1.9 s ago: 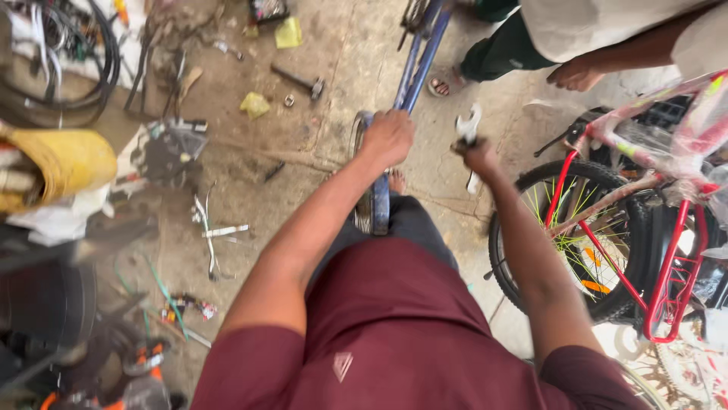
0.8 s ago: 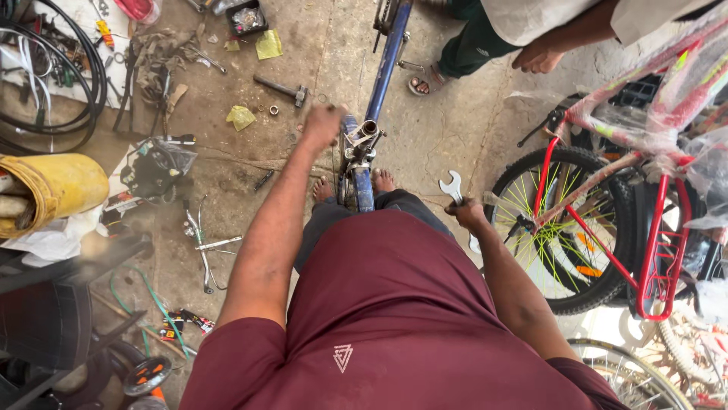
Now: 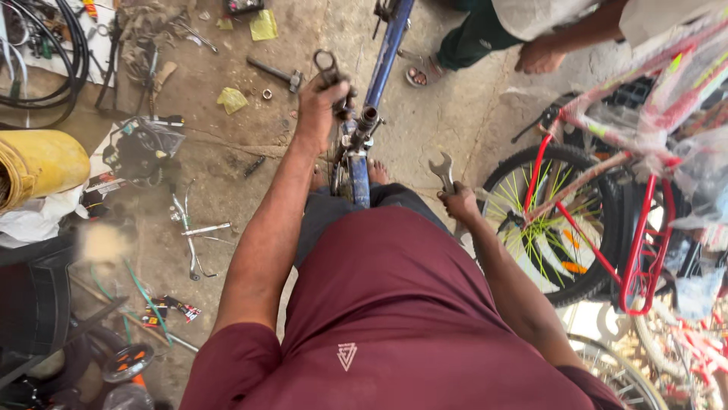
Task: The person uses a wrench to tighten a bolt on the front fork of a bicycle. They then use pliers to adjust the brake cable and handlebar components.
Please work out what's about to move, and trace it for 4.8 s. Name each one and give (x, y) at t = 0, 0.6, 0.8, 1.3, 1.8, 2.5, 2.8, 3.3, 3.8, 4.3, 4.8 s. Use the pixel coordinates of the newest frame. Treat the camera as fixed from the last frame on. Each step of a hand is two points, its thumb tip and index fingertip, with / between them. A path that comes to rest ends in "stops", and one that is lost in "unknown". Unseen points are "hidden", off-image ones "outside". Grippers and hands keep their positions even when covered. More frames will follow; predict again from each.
large double open-ended wrench: (454, 199) (309, 171) (255, 189) (233, 255) (262, 259) (248, 276) (246, 252) (339, 212) (379, 104) (378, 50) (375, 23)
old blue bicycle: (361, 134) (345, 135) (357, 128) (353, 119) (343, 138) (363, 125) (332, 148) (332, 148) (359, 139) stops
small metal bracket with ring: (328, 68) (303, 147) (241, 161) (216, 233) (252, 261) hidden hidden hidden (398, 245) (377, 237) (322, 235)
left hand: (347, 91)/(349, 89) (302, 148)/(301, 149) (242, 162)/(245, 163) (216, 233)/(218, 238) (272, 260)/(266, 272) (259, 272)/(259, 280) (235, 228)/(240, 229) (337, 213)/(345, 220) (402, 246)/(398, 243) (378, 239)/(374, 239) (323, 234)/(319, 237)
right hand: (437, 193)/(443, 191) (352, 133)/(350, 125) (363, 102)/(374, 93) (372, 92)/(383, 82) (385, 113)/(380, 99) (406, 82)/(408, 74) (322, 230)/(313, 203) (378, 237)/(366, 208) (382, 111)/(348, 99) (397, 77)/(381, 64) (390, 50)/(373, 31)

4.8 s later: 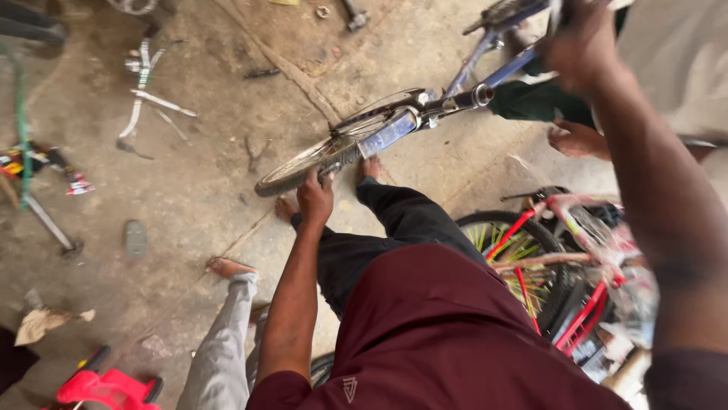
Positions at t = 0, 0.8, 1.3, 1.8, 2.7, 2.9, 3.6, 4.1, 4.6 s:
large double open-ended wrench: (557, 23) (544, 200) (452, 143) (483, 149) (502, 152) (501, 154) (558, 44) (480, 76) (503, 108)
old blue bicycle: (430, 110) (410, 119) (415, 108) (422, 112) (416, 114) (413, 113) (391, 110) (382, 111) (389, 113)
left hand: (331, 175)/(322, 176) (295, 144)/(290, 123) (297, 142)/(296, 110) (305, 143)/(302, 112) (299, 150)/(296, 116) (296, 152)/(295, 119) (315, 189)/(312, 191) (322, 198)/(318, 198) (313, 199)/(305, 195)
right hand: (547, 57)/(546, 28) (511, 171)/(507, 171) (431, 134)/(435, 130) (461, 145)/(461, 143) (453, 156)/(455, 154) (458, 151)/(463, 151) (540, 71)/(537, 65) (494, 61)/(484, 48) (479, 117)/(480, 118)

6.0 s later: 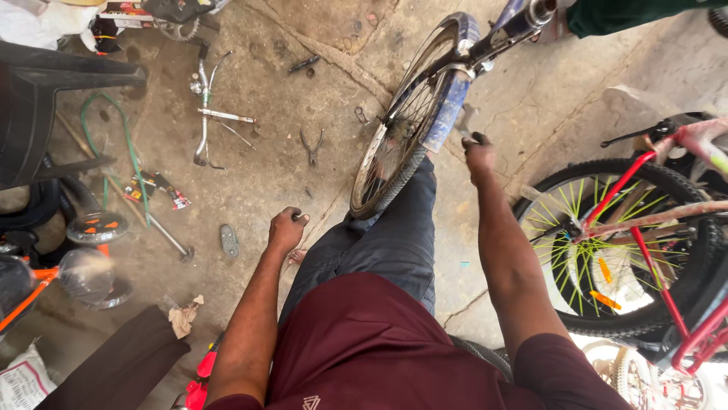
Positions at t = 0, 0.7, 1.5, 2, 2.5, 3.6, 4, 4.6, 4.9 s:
large double open-ended wrench: (468, 128) hidden hidden hidden (488, 34) stops
old blue bicycle: (473, 57) (472, 70) (457, 67) (471, 69) (460, 35) outside outside outside outside
left hand: (307, 216)/(299, 211) (537, 72)/(546, 20) (528, 49)/(522, 33) (546, 56)/(556, 20) (553, 17)/outside outside outside outside outside
right hand: (463, 139)/(468, 132) (386, 175)/(412, 165) (382, 150)/(392, 159) (380, 142)/(390, 148) (380, 134)/(393, 142) (418, 122)/(433, 110) (423, 123)/(434, 114) (421, 117)/(432, 111) (423, 115)/(438, 109)

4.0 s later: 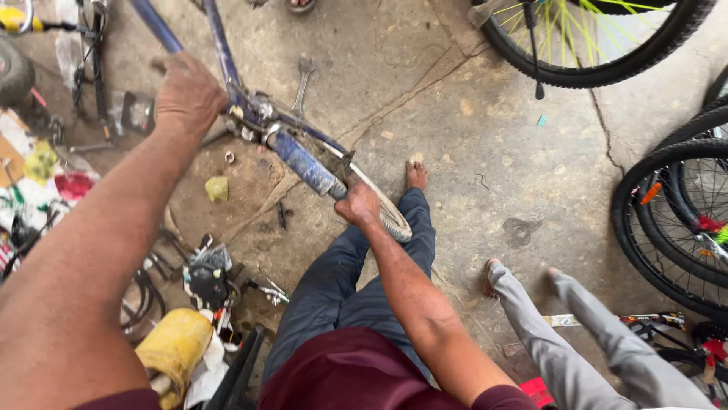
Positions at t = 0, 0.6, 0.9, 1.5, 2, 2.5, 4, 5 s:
old blue bicycle: (257, 118) (260, 109) (260, 109) (266, 109) (267, 112) (270, 99) (270, 117) (280, 121)
left hand: (181, 86)/(180, 67) (181, 99)/(181, 80) (191, 110)/(184, 93) (194, 98)/(183, 85) (193, 101)/(187, 81) (210, 84)/(199, 65) (232, 92)/(200, 75) (261, 72)/(210, 65)
right hand: (346, 198)/(346, 179) (340, 199)/(342, 181) (338, 198)/(341, 176) (341, 198)/(342, 182) (341, 197)/(345, 179) (341, 196)/(343, 170) (332, 207)/(338, 190) (335, 210)/(348, 187)

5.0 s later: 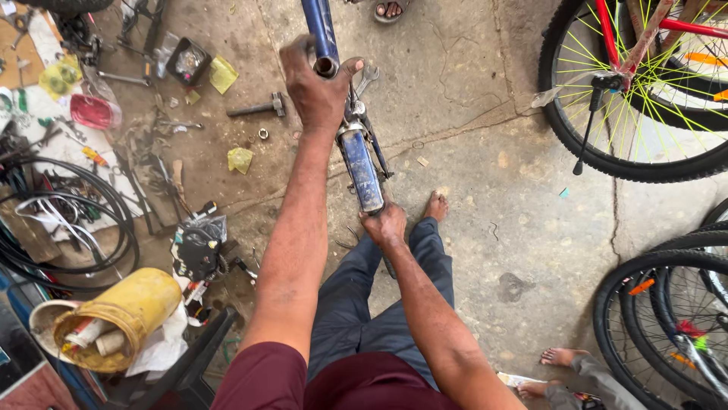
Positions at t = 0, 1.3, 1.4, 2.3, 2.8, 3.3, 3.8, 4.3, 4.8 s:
old blue bicycle: (347, 114) (343, 113) (349, 115) (366, 91) (381, 69) (382, 60) (383, 63) (379, 70) (381, 69)
left hand: (357, 65)/(317, 43) (329, 51)/(290, 44) (333, 90)/(294, 78) (425, 189)/(404, 177) (426, 170)/(413, 170) (433, 164)/(419, 166) (437, 159)/(421, 161) stops
right hand: (361, 212)/(377, 195) (369, 211)/(382, 198) (375, 218)/(385, 199) (354, 37)/(353, 1) outside/(373, 1) (375, 6)/outside outside (384, 8)/(364, 2) (388, 3)/(369, 1)

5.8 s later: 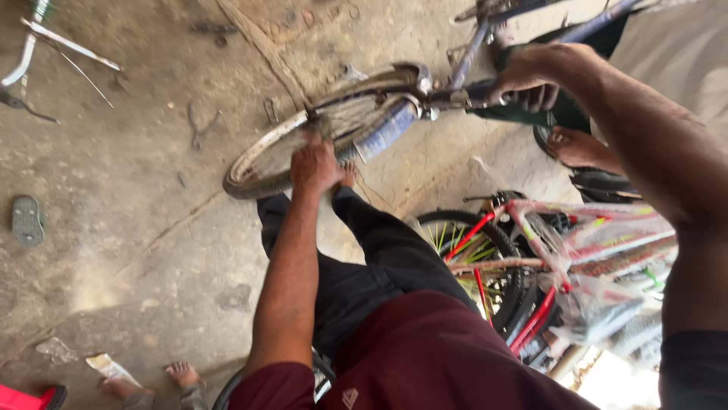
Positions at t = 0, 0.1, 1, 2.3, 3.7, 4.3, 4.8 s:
old blue bicycle: (430, 99) (432, 99) (433, 99) (431, 93) (434, 92) (441, 93) (443, 89)
right hand: (488, 104)/(512, 97) (490, 112)/(506, 107) (499, 107)/(519, 92) (494, 99)/(502, 77) (515, 88)/(522, 70) (524, 103)/(535, 99) (524, 97)/(538, 91)

